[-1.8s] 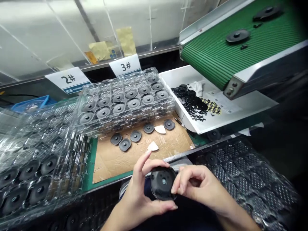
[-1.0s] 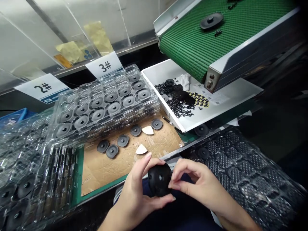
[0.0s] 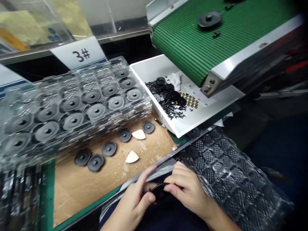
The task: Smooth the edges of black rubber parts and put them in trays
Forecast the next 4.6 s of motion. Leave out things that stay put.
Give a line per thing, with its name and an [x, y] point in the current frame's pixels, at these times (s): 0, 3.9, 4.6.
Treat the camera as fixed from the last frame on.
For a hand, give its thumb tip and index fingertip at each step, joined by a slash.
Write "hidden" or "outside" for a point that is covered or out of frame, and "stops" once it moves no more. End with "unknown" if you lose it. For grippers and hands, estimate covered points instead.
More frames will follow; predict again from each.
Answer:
black rubber disc: [209, 20] [144, 68] [91, 193]
right hand: [163, 191]/[162, 190] [146, 79]/[151, 64] [116, 168]/[116, 159]

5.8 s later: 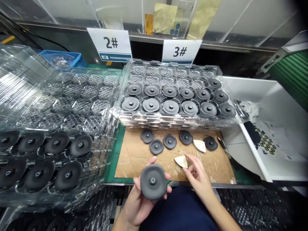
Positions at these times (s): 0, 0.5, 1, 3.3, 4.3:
black rubber disc: [154, 182] [184, 189] [217, 197] hidden hidden
black rubber disc: outside outside outside [254, 152] [184, 189]
left hand: [139, 176]/[156, 162] [173, 166]/[192, 183] [206, 173]/[208, 186] [201, 158]/[201, 148] [161, 178]/[164, 164]
right hand: [186, 167]/[185, 155] [188, 219]/[190, 171] [222, 218]/[221, 181] [261, 145]/[249, 138] [187, 165]/[184, 156]

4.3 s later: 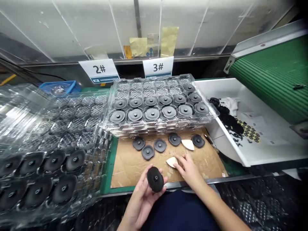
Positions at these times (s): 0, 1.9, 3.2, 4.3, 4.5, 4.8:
black rubber disc: [155, 179] [196, 163] [192, 151] [169, 143] [170, 136] [166, 132]
cream wedge-shaped sponge: [172, 162] hidden [179, 154] [166, 166] [169, 160] [174, 156]
left hand: [148, 179]/[153, 166] [172, 172]/[185, 171] [167, 169]/[169, 157] [159, 165]/[158, 149] [155, 164]/[153, 149] [152, 162]/[149, 147]
right hand: [176, 164]/[173, 157] [188, 164]/[176, 167] [184, 158]/[178, 147] [177, 169]/[168, 162] [175, 167]/[165, 161] [177, 158]/[171, 153]

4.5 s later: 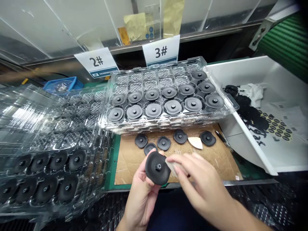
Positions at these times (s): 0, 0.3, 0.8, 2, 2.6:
black rubber disc: [158, 168] [156, 164] [157, 164] [152, 174] [153, 167]
cream wedge-shaped sponge: [171, 166] [177, 159] [183, 160] [164, 169] [172, 176]
left hand: [152, 173]/[152, 152] [150, 170]/[148, 149] [146, 169]/[150, 150] [151, 191]/[142, 161] [146, 175]/[145, 152]
right hand: [176, 179]/[164, 172] [181, 163]/[173, 158] [182, 164]/[175, 155] [170, 184]/[157, 178] [175, 175]/[169, 173]

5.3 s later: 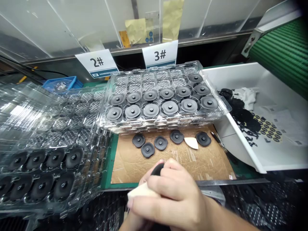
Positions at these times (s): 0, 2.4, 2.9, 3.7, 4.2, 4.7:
black rubber disc: [158, 171] [145, 186] [147, 184] [174, 210] [206, 225] outside
cream wedge-shaped sponge: [142, 192] [177, 159] stops
left hand: [150, 182]/[155, 163] [127, 178]/[153, 169] [157, 195]/[122, 172] outside/[157, 163] outside/[182, 167] outside/[200, 180]

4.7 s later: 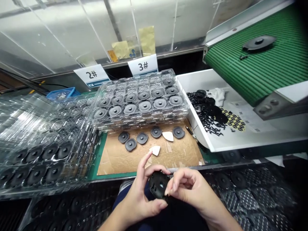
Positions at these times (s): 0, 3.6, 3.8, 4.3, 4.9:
black rubber disc: [259, 44] [152, 171] [151, 182] [130, 164] [122, 158]
cream wedge-shaped sponge: [155, 150] [155, 150] [155, 150] [154, 150] [116, 164]
left hand: [165, 207]/[151, 154] [151, 176]/[153, 161] [150, 187]/[157, 168] [117, 165]/[127, 153] [114, 157]/[122, 146]
right hand: [171, 194]/[176, 192] [149, 161]/[144, 160] [150, 167]/[142, 168] [153, 152]/[153, 147] [111, 157]/[103, 155]

